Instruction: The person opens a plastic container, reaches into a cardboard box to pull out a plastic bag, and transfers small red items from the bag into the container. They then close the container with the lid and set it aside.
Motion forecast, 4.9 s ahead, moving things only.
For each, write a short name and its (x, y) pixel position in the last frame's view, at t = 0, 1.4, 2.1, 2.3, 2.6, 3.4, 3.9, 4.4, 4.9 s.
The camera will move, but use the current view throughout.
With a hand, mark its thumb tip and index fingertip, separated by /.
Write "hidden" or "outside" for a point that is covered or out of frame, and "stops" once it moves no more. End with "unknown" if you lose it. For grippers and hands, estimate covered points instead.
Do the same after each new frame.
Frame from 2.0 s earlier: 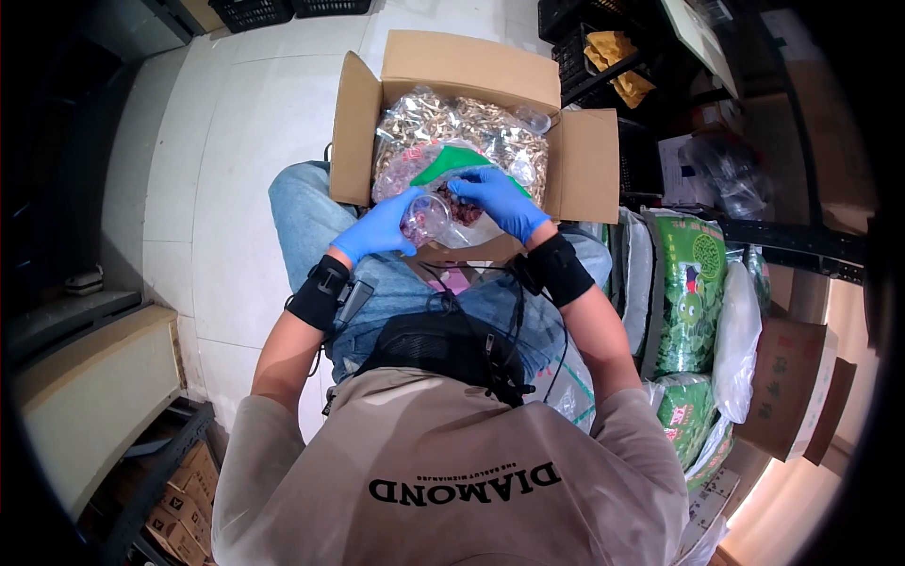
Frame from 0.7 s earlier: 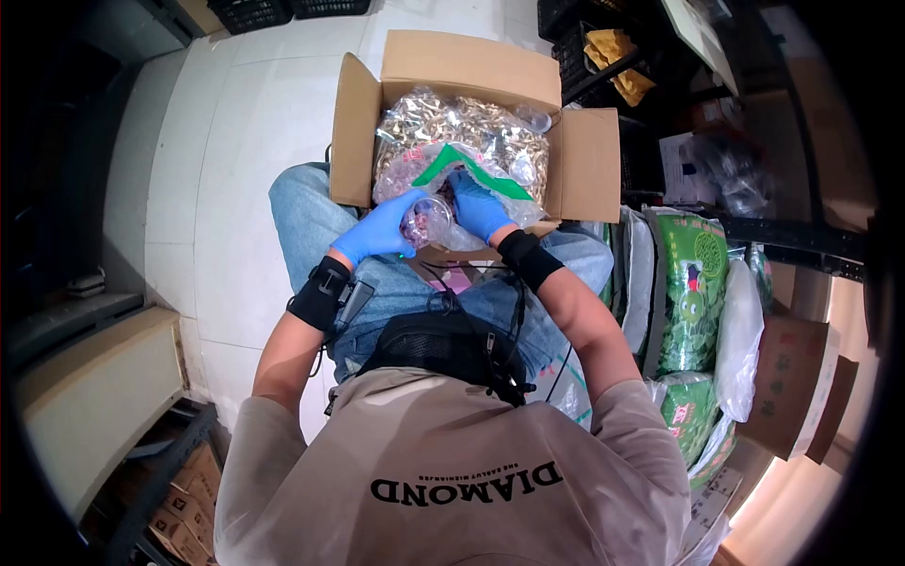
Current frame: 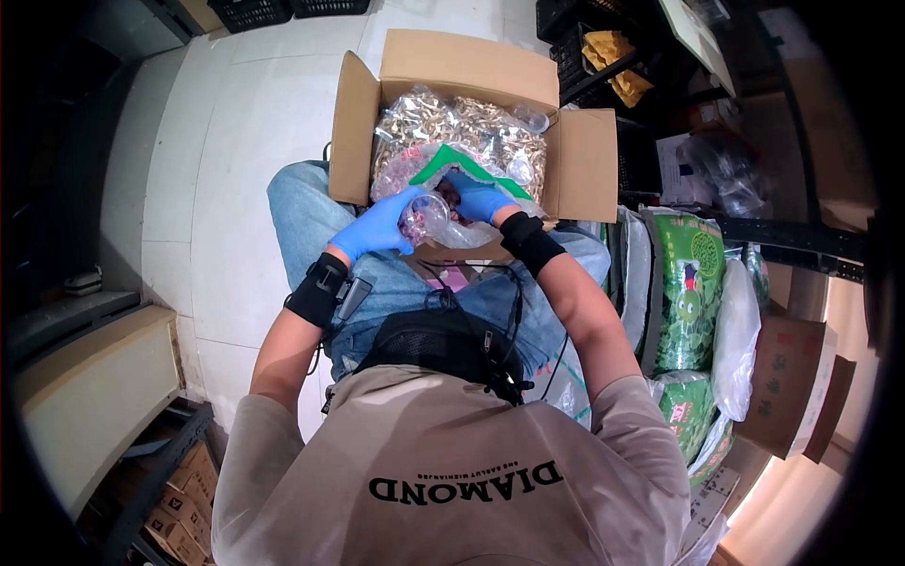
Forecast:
clear plastic jar: (423, 218) (424, 217) (412, 228) (399, 227) (396, 217) (408, 227) (413, 228) (416, 226) (438, 207)
left hand: (409, 246)/(426, 197) (419, 241)/(425, 185) (413, 247)/(422, 198) (408, 243)/(414, 199) (411, 235)/(413, 191) (418, 246)/(424, 194) (412, 252)/(430, 195) (411, 251)/(431, 194) (431, 241)/(443, 172)
right hand: (454, 201)/(440, 175) (442, 195)/(434, 189) (460, 194)/(453, 182) (443, 192)/(432, 163) (424, 187)/(414, 157) (416, 193)/(414, 177) (421, 210)/(419, 200) (419, 209)/(410, 200) (450, 166)/(442, 172)

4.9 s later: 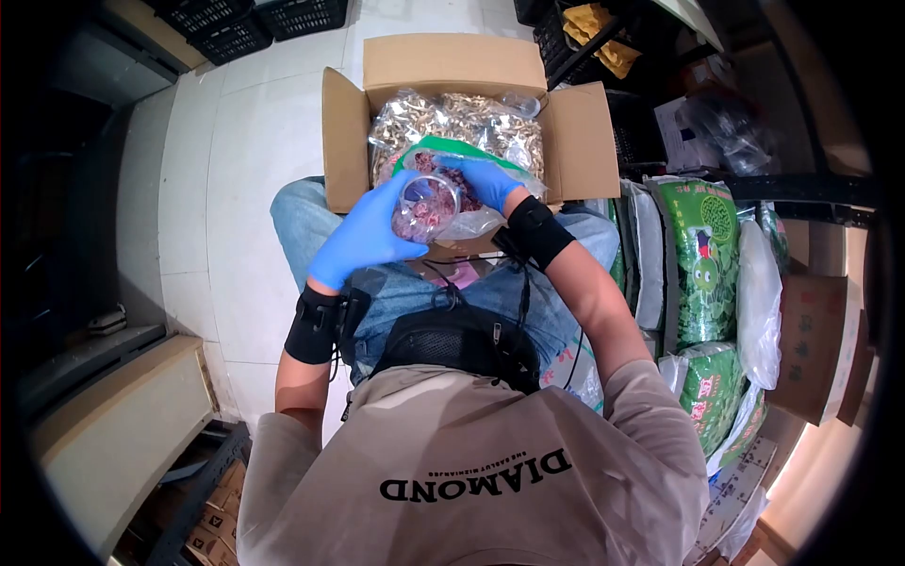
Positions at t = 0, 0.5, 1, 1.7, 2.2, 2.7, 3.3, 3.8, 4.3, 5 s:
clear plastic jar: (426, 207) (422, 214) (434, 207) (436, 204) (436, 205) (436, 204) (431, 205) (424, 211) (388, 222) (428, 243)
left hand: (423, 241)/(425, 172) (425, 234)/(415, 190) (438, 226)/(420, 183) (443, 219)/(424, 180) (444, 220)/(425, 180) (445, 222)/(425, 176) (441, 221)/(424, 181) (426, 234)/(425, 187) (400, 241)/(399, 197) (426, 262)/(442, 212)
right hand: (441, 164)/(435, 171) (457, 179)/(446, 172) (451, 155)/(441, 164) (450, 151)/(444, 164) (455, 153)/(443, 167) (451, 157)/(443, 159) (446, 160)/(442, 165) (442, 180)/(426, 158) (462, 183)/(450, 176) (443, 220)/(426, 217)

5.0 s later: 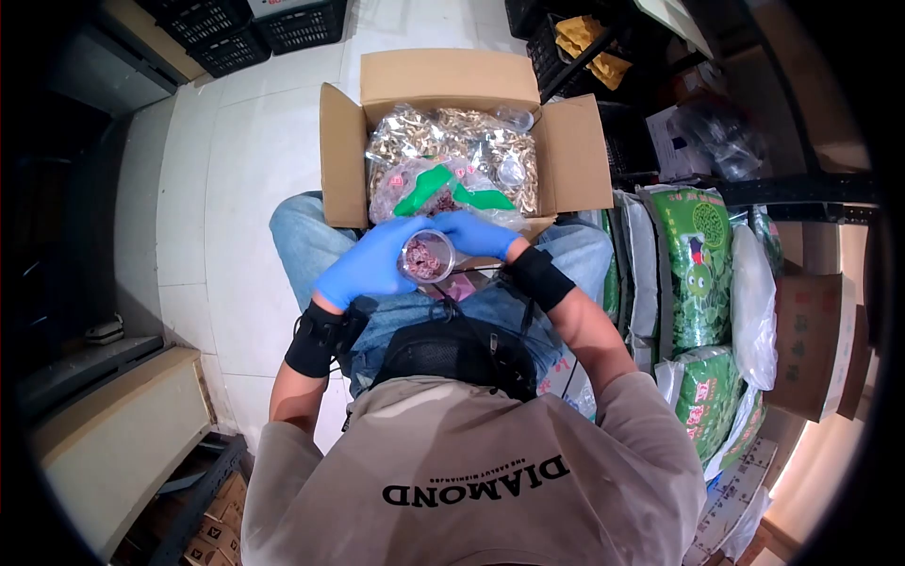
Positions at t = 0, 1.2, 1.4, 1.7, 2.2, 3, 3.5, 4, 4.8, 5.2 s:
clear plastic jar: (426, 256) (416, 230) (413, 232) (414, 235) (411, 234) (409, 230) stops
left hand: (424, 274)/(439, 226) (406, 256)/(417, 205) (403, 258)/(416, 206) (403, 257)/(417, 213) (397, 257)/(415, 212) stops
right hand: (440, 233)/(423, 231) (439, 221)/(436, 211) (436, 223)/(431, 211) (434, 221)/(427, 213) (433, 214)/(430, 206) (435, 191)/(426, 193) (422, 232)/(406, 214) (442, 216)/(433, 208) (412, 229)/(415, 217) (414, 231)/(414, 220)

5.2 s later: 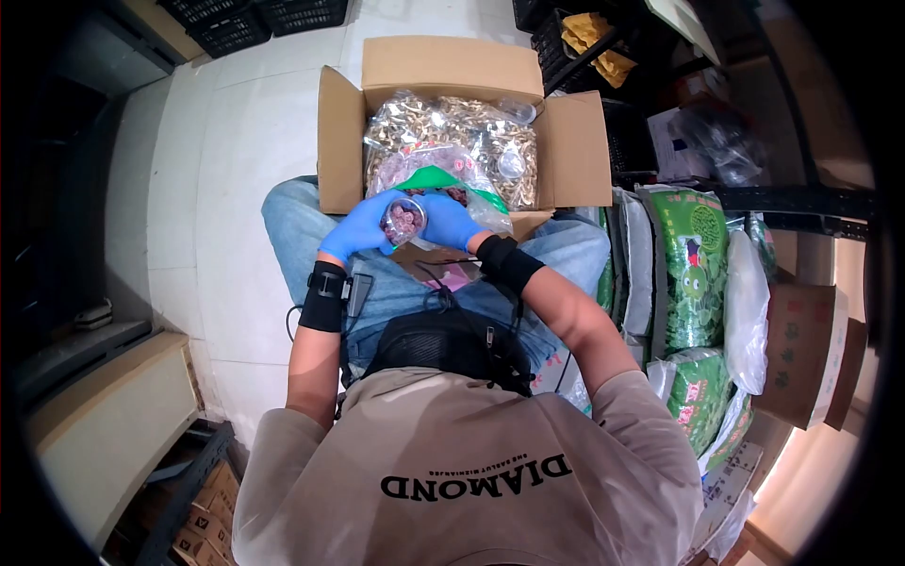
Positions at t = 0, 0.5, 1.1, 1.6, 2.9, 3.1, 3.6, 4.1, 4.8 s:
clear plastic jar: (402, 218) (402, 217) (403, 216) hidden (401, 220) (401, 221) (381, 220) (381, 219) (394, 235)
right hand: (411, 219)/(412, 208) (430, 218)/(425, 212) (437, 213)/(437, 204) (422, 190)/(419, 185) (414, 218)/(398, 195) (419, 213)/(400, 195) (436, 204)/(427, 192) (419, 212)/(420, 194) (406, 212)/(408, 204)

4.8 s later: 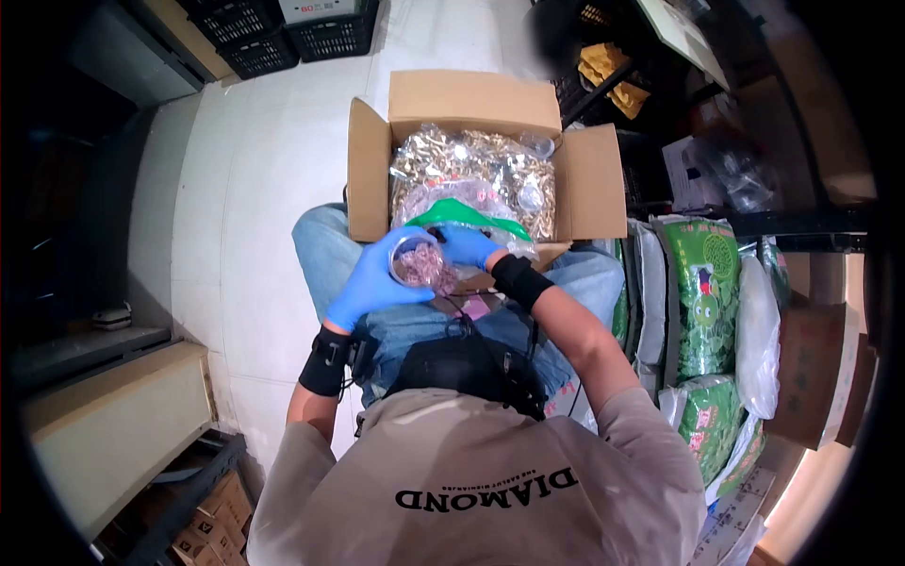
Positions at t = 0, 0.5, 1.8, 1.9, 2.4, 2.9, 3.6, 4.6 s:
clear plastic jar: (420, 265) (396, 253) (425, 248) (424, 249) (426, 246) (427, 250) (423, 253) (414, 256)
left hand: (434, 286)/(429, 236) (412, 276)/(401, 227) (425, 273)/(430, 225) (424, 274)/(429, 226) (424, 269)/(428, 225) (430, 272)/(433, 226) (425, 274)/(430, 226) (418, 270)/(418, 228)
right hand: (430, 243)/(432, 235) (434, 245)/(425, 228) (447, 248)/(449, 244) (451, 246)/(452, 243) (454, 245)/(450, 236) (434, 252)/(430, 240) (444, 255)/(415, 241) (450, 238)/(448, 230)

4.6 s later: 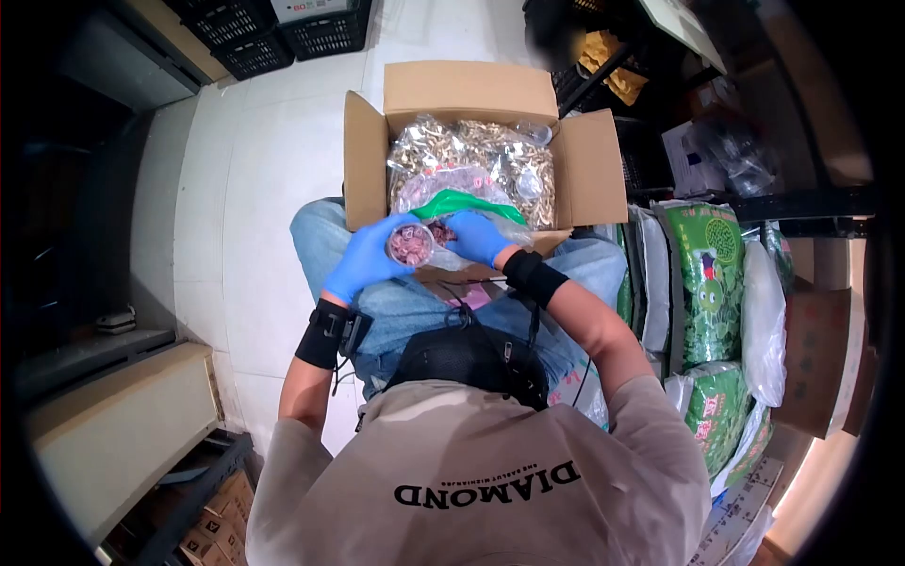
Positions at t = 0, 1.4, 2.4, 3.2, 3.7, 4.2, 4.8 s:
right hand: (448, 228)/(446, 219) (444, 240)/(446, 236) (445, 241)/(446, 233) (451, 233)/(449, 228) (415, 232)/(409, 208) (446, 209)/(437, 199) (438, 251)/(436, 235)

